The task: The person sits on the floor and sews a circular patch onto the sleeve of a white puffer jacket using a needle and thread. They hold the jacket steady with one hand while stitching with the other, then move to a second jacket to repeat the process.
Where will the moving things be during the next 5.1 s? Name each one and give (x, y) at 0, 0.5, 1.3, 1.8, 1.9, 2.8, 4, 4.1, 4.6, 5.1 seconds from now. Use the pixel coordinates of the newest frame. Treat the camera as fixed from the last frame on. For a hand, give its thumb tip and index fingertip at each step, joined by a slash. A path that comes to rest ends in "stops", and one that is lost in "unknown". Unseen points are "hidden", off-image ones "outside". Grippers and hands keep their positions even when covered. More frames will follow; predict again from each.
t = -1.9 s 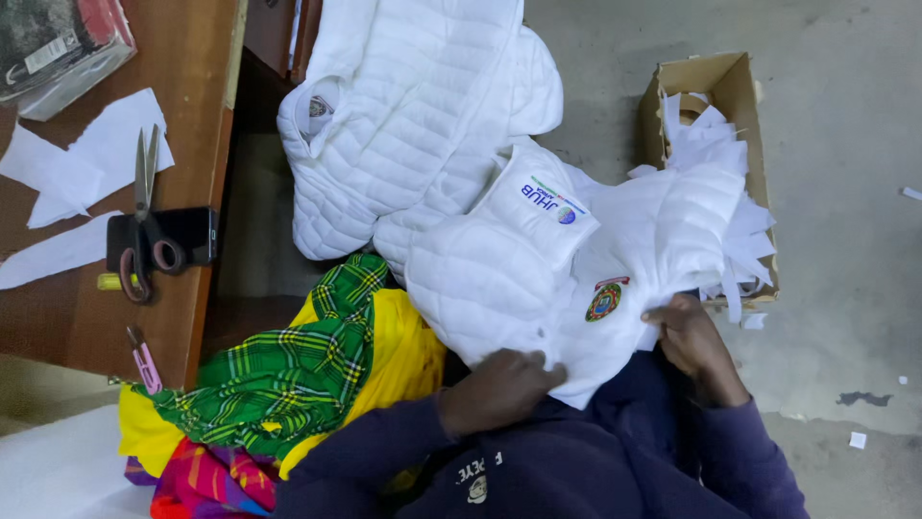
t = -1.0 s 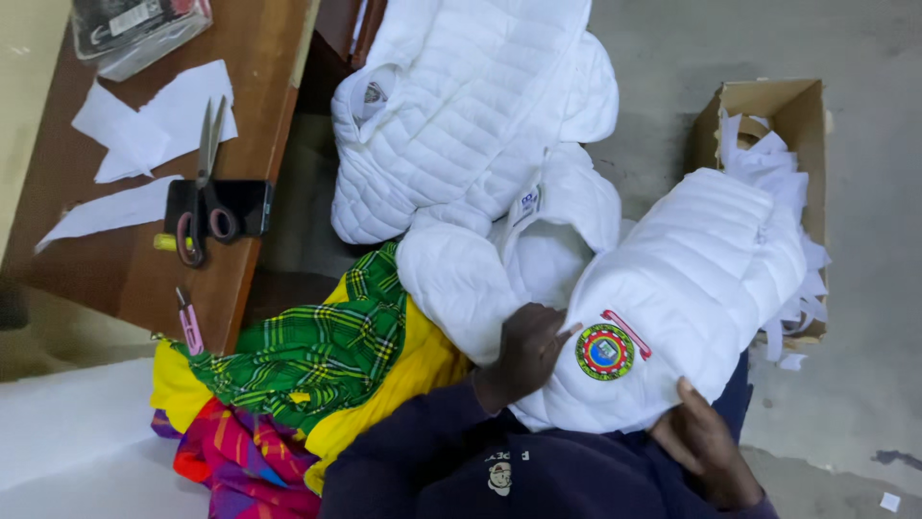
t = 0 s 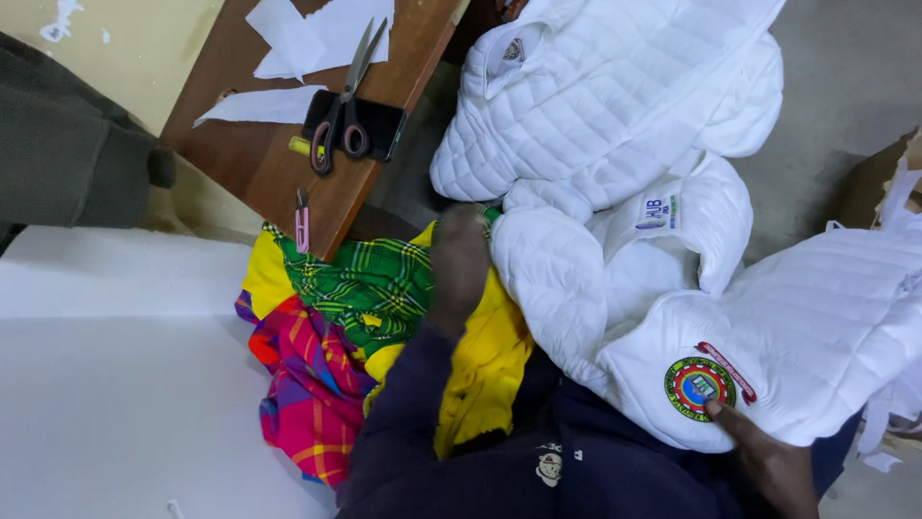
white puffer jacket with round patch: (699, 310) (715, 311) (734, 317) (730, 315) (730, 315) (723, 316) (722, 316) (723, 315) (723, 317) (726, 306)
pink thread snips: (301, 223) (307, 217) (698, 360) (697, 359) (697, 359) (700, 354) (695, 355) (697, 354) (702, 354) (699, 377)
left hand: (480, 235)/(481, 227) (293, 235)/(304, 235) (688, 375)/(706, 357) (688, 370)/(709, 357) (688, 369)/(705, 359) (693, 366)/(710, 358) (689, 367)/(698, 355) (691, 366)/(701, 352) (695, 366)/(707, 353) (684, 394)/(703, 374)
right hand: (704, 435)/(709, 395) (707, 407)/(727, 367) (711, 427)/(725, 389) (709, 428)/(725, 389) (706, 429)/(724, 391) (691, 430)/(703, 404) (696, 436)/(701, 414) (697, 435)/(703, 413) (693, 433)/(699, 410) (757, 415)/(764, 372)

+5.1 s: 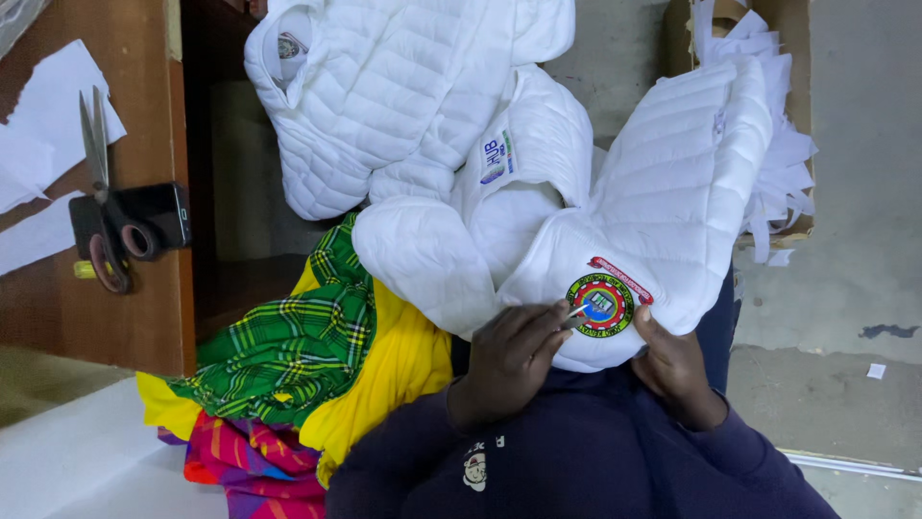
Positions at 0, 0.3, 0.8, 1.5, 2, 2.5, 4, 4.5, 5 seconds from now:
left hand: (568, 337)/(573, 313) (583, 350)/(577, 321) (583, 327)/(573, 311) (590, 331)/(595, 304) (585, 329)/(578, 300) (578, 327)/(574, 300) (576, 326)/(573, 297) (561, 326)/(559, 295) (572, 323)/(571, 303)
right hand: (641, 316)/(632, 272) (613, 327)/(612, 296) (617, 334)/(627, 297) (632, 320)/(625, 284) (635, 321)/(631, 281) (636, 322)/(628, 281) (632, 328)/(627, 287) stops

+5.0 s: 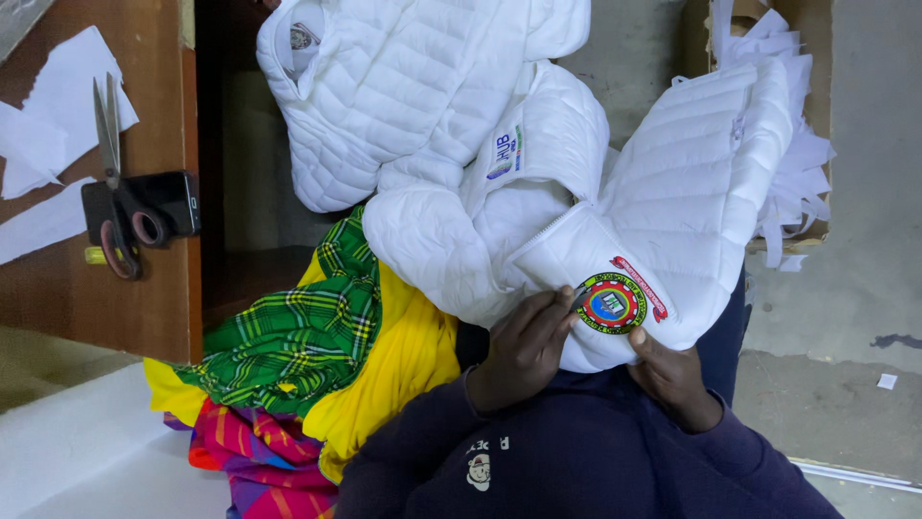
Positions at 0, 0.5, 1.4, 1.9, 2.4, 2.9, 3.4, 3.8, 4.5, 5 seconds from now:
left hand: (579, 323)/(579, 303) (580, 324)/(576, 297) (580, 328)/(580, 300) (576, 322)/(576, 300) (579, 324)/(577, 304) (584, 323)/(584, 307) (560, 307)/(577, 287) (580, 325)/(592, 302) (579, 326)/(582, 299) (565, 324)/(563, 304)
right hand: (638, 332)/(638, 285) (641, 330)/(639, 284) (642, 332)/(635, 284) (650, 338)/(647, 293) (644, 332)/(642, 286) (637, 331)/(637, 288) (616, 318)/(619, 284) (652, 319)/(641, 277) (660, 314)/(653, 270) (659, 312)/(646, 262)

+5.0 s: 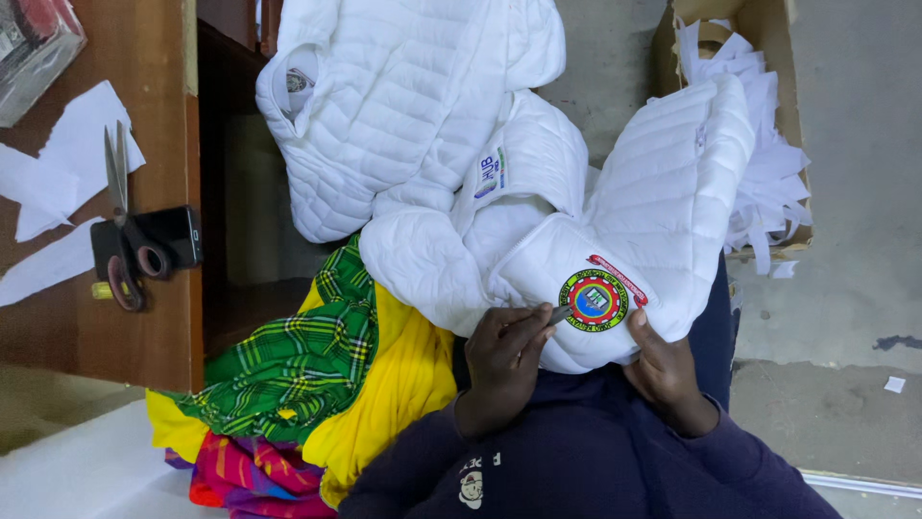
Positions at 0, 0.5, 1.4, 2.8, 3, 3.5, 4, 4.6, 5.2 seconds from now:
left hand: (552, 334)/(547, 313) (552, 328)/(558, 310) (539, 324)/(562, 311) (539, 318)/(555, 311) (540, 318)/(557, 313) (554, 331)/(567, 310) (574, 339)/(587, 313) (557, 342)/(570, 326) (551, 325)/(558, 301)
right hand: (640, 317)/(626, 271) (641, 322)/(633, 281) (597, 348)/(597, 298) (590, 347)/(593, 301) (593, 352)/(594, 310) (595, 345)/(596, 309) (621, 315)/(618, 278) (624, 316)/(618, 278) (629, 320)/(621, 279)

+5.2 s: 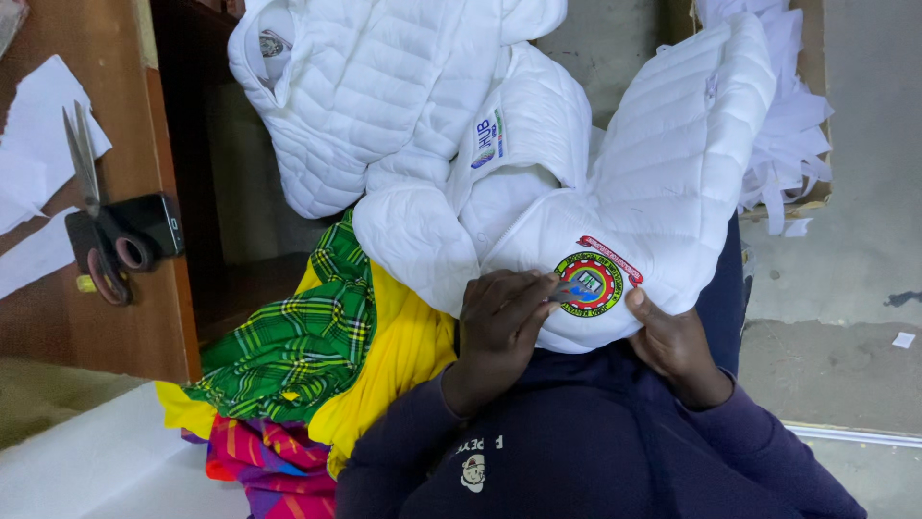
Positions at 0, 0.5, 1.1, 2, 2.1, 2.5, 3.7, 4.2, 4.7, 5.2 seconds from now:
left hand: (553, 306)/(560, 281) (565, 332)/(555, 306) (576, 328)/(566, 308) (577, 330)/(572, 306) (575, 331)/(571, 308) (574, 328)/(572, 308) (575, 323)/(567, 306) stops

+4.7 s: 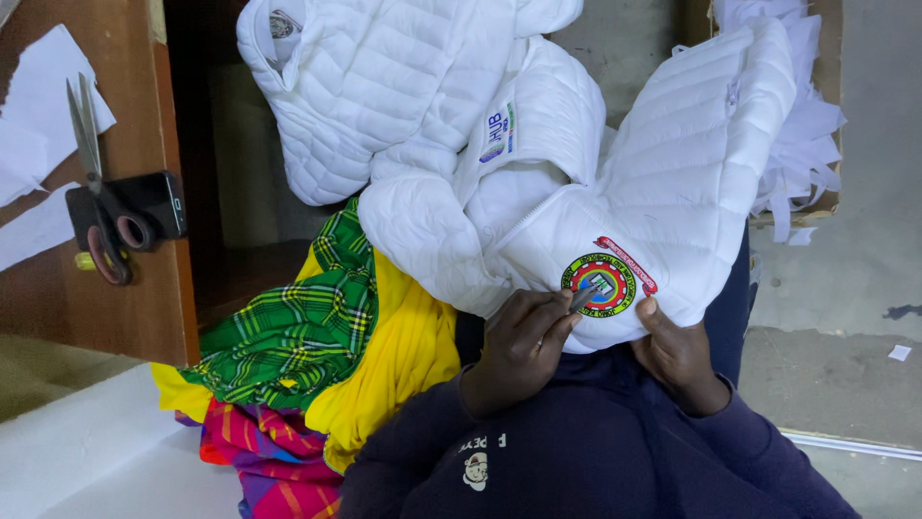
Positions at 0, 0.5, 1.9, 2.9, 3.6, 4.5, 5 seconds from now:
white puffer jacket with round patch: (591, 203) (591, 203) (586, 204) hidden (584, 189) stops
pink thread snips: (576, 300) (576, 298) hidden (114, 320) (143, 336) stops
yellow lighter: (88, 261) (88, 261) (88, 261) (88, 261) (73, 259) (581, 296) (574, 278)
left hand: (579, 320)/(575, 311) (580, 319)/(574, 306) (604, 387)/(649, 365) (142, 316)/(123, 321) (143, 274)/(107, 258) (576, 314)/(588, 293) (578, 255)/(588, 305)
right hand: (647, 305)/(648, 252) (653, 308)/(648, 263) (644, 311)/(640, 272) unknown

